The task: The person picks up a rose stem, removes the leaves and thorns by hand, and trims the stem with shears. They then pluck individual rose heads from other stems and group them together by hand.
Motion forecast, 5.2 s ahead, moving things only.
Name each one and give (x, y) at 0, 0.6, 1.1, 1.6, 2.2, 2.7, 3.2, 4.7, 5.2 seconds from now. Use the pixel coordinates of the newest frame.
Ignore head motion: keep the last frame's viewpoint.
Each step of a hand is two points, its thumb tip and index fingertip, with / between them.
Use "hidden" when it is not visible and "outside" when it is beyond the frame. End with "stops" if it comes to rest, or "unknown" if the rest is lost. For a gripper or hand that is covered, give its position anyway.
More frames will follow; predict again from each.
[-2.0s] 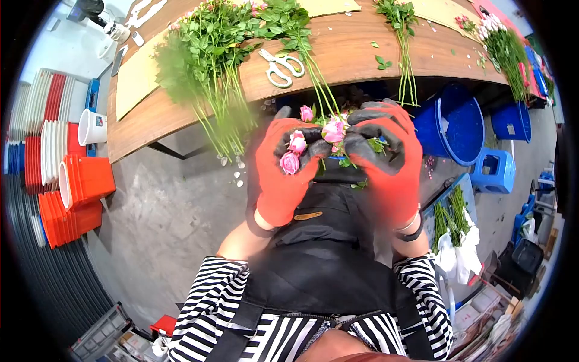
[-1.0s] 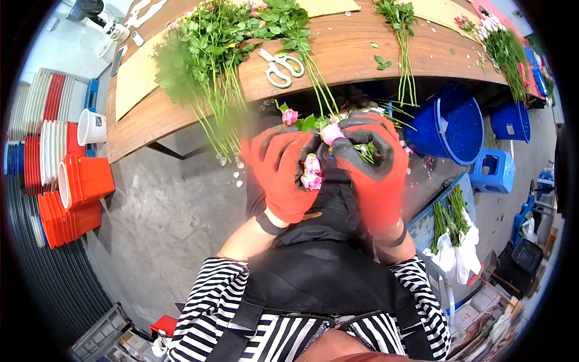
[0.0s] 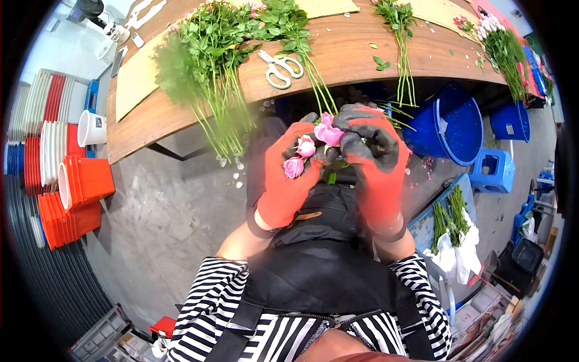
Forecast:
spray rose stem with four small pink blooms: (320, 149) (326, 159) (349, 170) (335, 174) (338, 174) (339, 175) (340, 171) (317, 134) (325, 135)
left hand: (319, 162)/(318, 131) (318, 175)/(327, 149) (325, 157)/(334, 133) (329, 159)/(326, 135) (328, 163)/(326, 138) (327, 160)/(319, 139) (328, 160)/(325, 140) (324, 140)/(312, 110) (329, 144)/(320, 115)
right hand: (344, 156)/(347, 121) (334, 163)/(331, 127) (360, 168)/(351, 142) (338, 159)/(354, 132) (340, 153)/(350, 133) (347, 152)/(358, 132) (342, 153)/(348, 128) (342, 136)/(353, 101) (336, 143)/(347, 106)

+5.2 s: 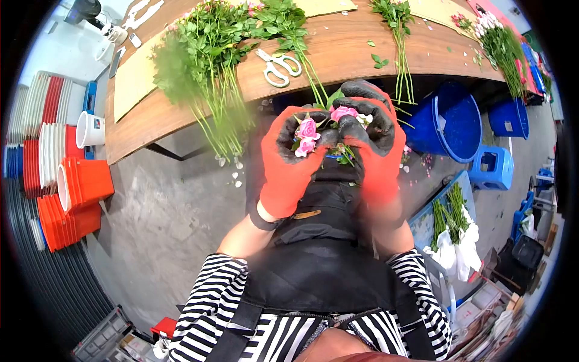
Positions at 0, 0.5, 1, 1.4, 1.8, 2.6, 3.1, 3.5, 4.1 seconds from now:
spray rose stem with four small pink blooms: (324, 132) (324, 137) (324, 136) (321, 137) (317, 136) (341, 157) (312, 146) stops
left hand: (328, 141)/(319, 112) (320, 146)/(317, 119) (323, 150)/(320, 124) (326, 149)/(316, 124) (328, 153)/(316, 128) (341, 167)/(339, 146) (316, 156)/(317, 130) (318, 155)/(319, 127) (316, 150)/(317, 125)
right hand: (335, 139)/(346, 103) (343, 146)/(359, 109) (347, 141)/(354, 114) (335, 146)/(350, 121) (349, 133)/(361, 110) (373, 144)/(374, 112) (335, 149)/(337, 117) (333, 147)/(336, 117) (335, 135)/(341, 108)

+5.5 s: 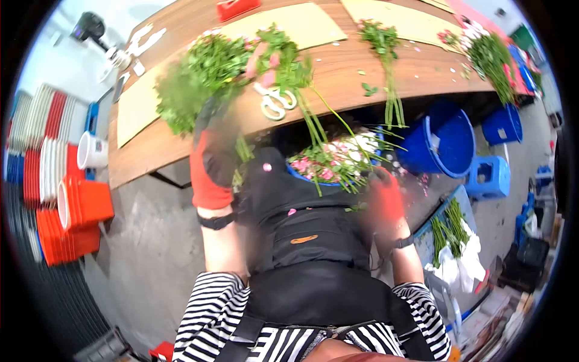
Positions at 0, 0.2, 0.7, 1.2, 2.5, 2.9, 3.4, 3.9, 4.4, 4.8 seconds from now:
leafy rose stem with three open pink blooms: hidden hidden (289, 77) (265, 50) (276, 114) (269, 123) (216, 126) (230, 113) (287, 87) (292, 82)
left hand: (222, 131)/(220, 108) (227, 138)/(234, 119) (259, 161)/(262, 146) (233, 139)/(240, 128) (273, 136)/(266, 129) (264, 139)/(261, 134) (203, 131)/(206, 126) (214, 121)/(219, 115) (245, 126)/(230, 105) (290, 144)/(288, 129)
right hand: (371, 184)/(371, 171) (392, 147)/(394, 138) (327, 126)/(333, 117) (340, 146)/(341, 134) (339, 169)/(351, 145) (356, 177)/(357, 170) (377, 176)/(379, 161) (313, 190)/(308, 166) (330, 176)/(331, 158) (335, 177)/(337, 157)

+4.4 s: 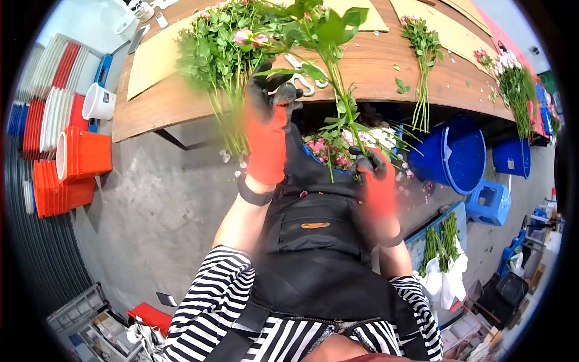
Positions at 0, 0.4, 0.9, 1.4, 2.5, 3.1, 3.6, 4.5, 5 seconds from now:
leafy rose stem with three open pink blooms: (330, 63) (341, 60) (352, 66) (352, 64) (245, 85) (263, 82) (311, 85) (336, 95) (330, 105)
white-handled shears: (305, 74) (305, 74) (305, 74) (305, 74) (299, 70) (343, 105) (344, 148) (354, 159) (397, 162)
left hand: (286, 95)/(271, 68) (335, 126)/(337, 109) (339, 151)/(339, 136) (357, 138)/(361, 124) (265, 128)/(267, 118) (281, 131)/(286, 125) (319, 140)/(316, 132) (332, 148)/(329, 136) (336, 152)/(340, 138)
right hand: (357, 167)/(361, 148) (361, 168)/(367, 148) (369, 165)/(371, 146) (373, 162)/(367, 150) (304, 83)/(313, 72) (338, 123)/(338, 105) (340, 179)/(357, 137) (352, 185)/(365, 149) (380, 189)/(388, 157)

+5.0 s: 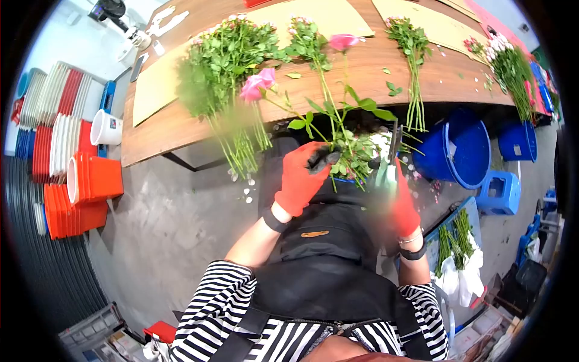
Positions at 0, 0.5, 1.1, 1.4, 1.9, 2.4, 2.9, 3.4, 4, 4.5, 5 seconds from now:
leafy rose stem with three open pink blooms: (317, 118) (314, 122) (316, 125) (311, 128) (316, 118) (314, 152) (319, 162) (328, 165) (331, 171) (358, 200) (349, 201)
white-handled shears: (389, 165) (360, 170) (361, 111) (351, 89) (349, 80) stops
left hand: (326, 162)/(328, 149) (320, 162)/(326, 149) (320, 166)/(324, 151) (319, 167)/(319, 152) (324, 162)/(324, 145) (317, 161)/(306, 127) (323, 165)/(306, 138) (331, 172)/(322, 151) (334, 179)/(326, 154) (350, 205)/(361, 186) (348, 196)/(357, 180)
right hand: (374, 193)/(381, 161) (359, 207)/(369, 164) (359, 130)/(369, 120) (353, 97)/(368, 88) (328, 150)/(332, 119) (333, 172)/(332, 153) (350, 184)/(361, 138) (361, 162)/(363, 135) (362, 161)/(368, 134) (379, 196)/(371, 171) (383, 167)/(376, 154)

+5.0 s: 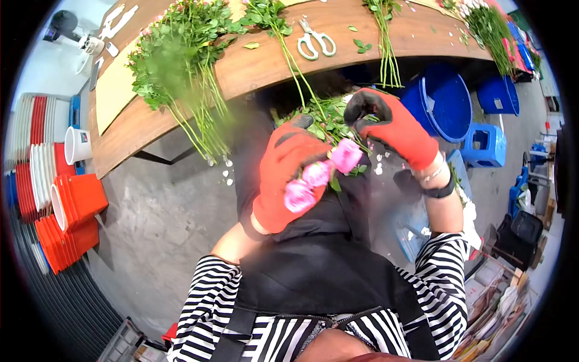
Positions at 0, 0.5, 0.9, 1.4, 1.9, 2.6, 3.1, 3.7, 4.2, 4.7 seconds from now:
leafy rose stem with three open pink blooms: (326, 172) (294, 145) (293, 145) (296, 146) (295, 134) (296, 148) (307, 149) (306, 143) (314, 181) (298, 148)
left hand: (324, 166)/(331, 147) (295, 153)/(285, 120) (294, 148)/(292, 122) (301, 149)/(300, 126) (296, 139)/(294, 114) (302, 142)/(302, 121) (304, 146)/(298, 122) (299, 145)/(287, 119) (309, 176)/(317, 154) (288, 148)/(283, 122)
right hand: (361, 128)/(350, 114) (310, 148)/(312, 111) (327, 119)/(319, 91) (327, 131)/(318, 106) (337, 119)/(342, 80) (332, 131)/(328, 88) (318, 142)/(322, 103) (333, 120)/(328, 98) (339, 162)/(325, 133) (321, 138)/(318, 106)

